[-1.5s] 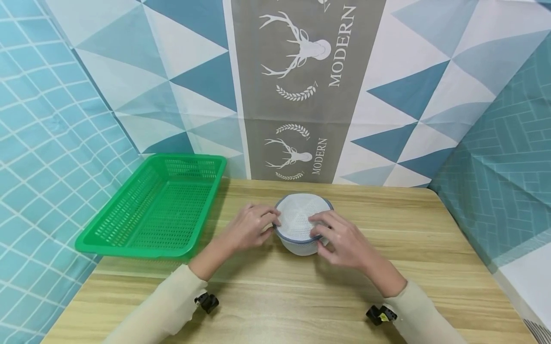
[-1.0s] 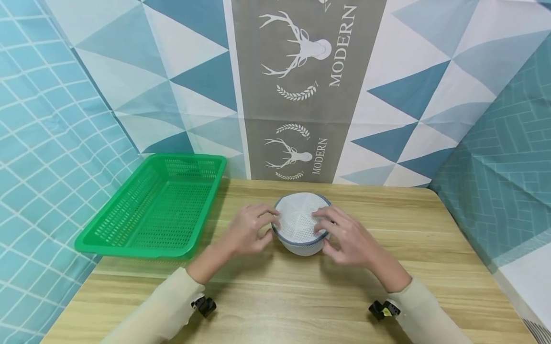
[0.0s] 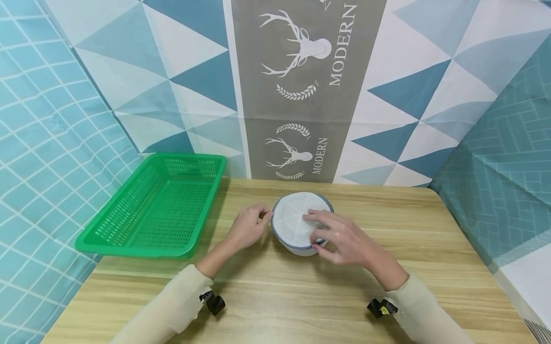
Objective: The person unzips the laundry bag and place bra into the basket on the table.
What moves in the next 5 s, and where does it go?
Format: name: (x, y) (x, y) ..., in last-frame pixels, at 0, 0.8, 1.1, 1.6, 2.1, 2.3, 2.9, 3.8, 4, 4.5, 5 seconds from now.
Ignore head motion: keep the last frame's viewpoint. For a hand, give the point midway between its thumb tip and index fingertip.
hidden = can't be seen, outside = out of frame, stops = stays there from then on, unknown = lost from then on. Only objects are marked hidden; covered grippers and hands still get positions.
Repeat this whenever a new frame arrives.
left hand: (267, 217) (264, 217) (268, 221) (277, 221) (273, 220) (274, 222) (266, 224) (262, 222) (265, 220) (269, 214) (269, 214)
right hand: (311, 246) (315, 240) (314, 239) (313, 240) (299, 231) (297, 235) (313, 234) (320, 244) (318, 245) (319, 239) (320, 230)

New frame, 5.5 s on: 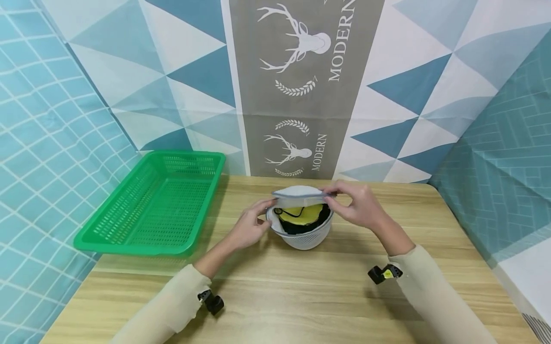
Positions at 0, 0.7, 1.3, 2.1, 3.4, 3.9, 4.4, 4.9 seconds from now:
left hand: (269, 212) (271, 214) (271, 216) (272, 210) (280, 208) (278, 216) stops
right hand: (321, 197) (330, 159) (319, 173) (324, 179) (317, 194) (321, 204) (320, 207) (321, 210)

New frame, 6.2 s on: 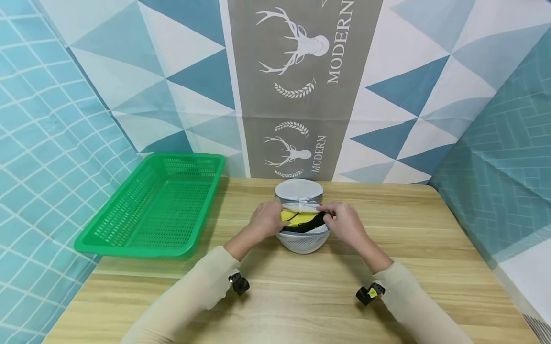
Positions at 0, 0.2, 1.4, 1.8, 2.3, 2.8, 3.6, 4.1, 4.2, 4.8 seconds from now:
yellow bra with black trim: (300, 220) (300, 219) (301, 218) (300, 216) (298, 215) (297, 219) (290, 205) (293, 211) stops
left hand: (280, 220) (281, 218) (282, 209) (278, 212) (276, 211) (286, 211) (266, 199) (272, 201) stops
right hand: (319, 214) (320, 212) (324, 208) (328, 207) (322, 206) (318, 207) (329, 204) (318, 207) (315, 210) (312, 227)

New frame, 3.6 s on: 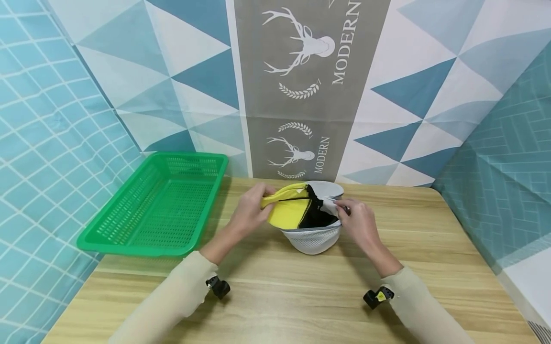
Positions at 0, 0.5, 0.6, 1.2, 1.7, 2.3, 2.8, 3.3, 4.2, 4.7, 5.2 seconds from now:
yellow bra with black trim: (294, 206) (296, 212) (296, 213) (296, 211) (296, 210) (292, 204) (288, 198) (287, 192) (276, 187) (270, 183) (260, 180)
left hand: (269, 200) (275, 201) (277, 201) (278, 202) (278, 201) (272, 197) (269, 191) (268, 186) (257, 178) (250, 175) (240, 172)
right hand: (332, 205) (321, 208) (319, 212) (315, 228) (316, 228) (312, 233) stops

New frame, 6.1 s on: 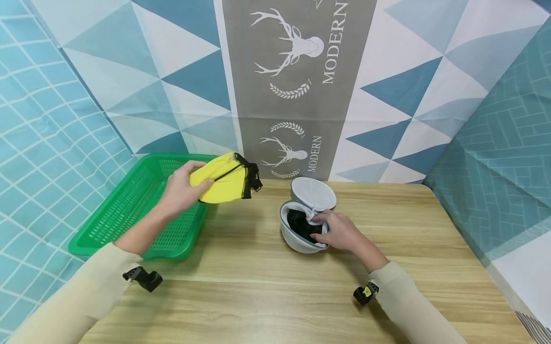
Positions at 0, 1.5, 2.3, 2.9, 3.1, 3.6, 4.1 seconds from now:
yellow bra with black trim: (224, 179) (205, 159) (188, 155) (182, 153) (183, 153) (184, 157) (181, 162)
left hand: (203, 171) (183, 153) (164, 150) (157, 149) (158, 150) (160, 153) (156, 158)

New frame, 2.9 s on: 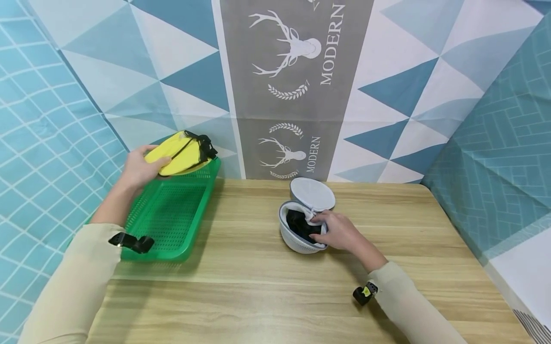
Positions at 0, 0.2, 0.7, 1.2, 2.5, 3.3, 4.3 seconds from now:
yellow bra with black trim: (181, 154) (182, 154) (183, 158) (180, 163) (180, 177) (183, 185) (181, 189)
left hand: (155, 150) (156, 151) (159, 155) (155, 160) (156, 174) (162, 179) (159, 179)

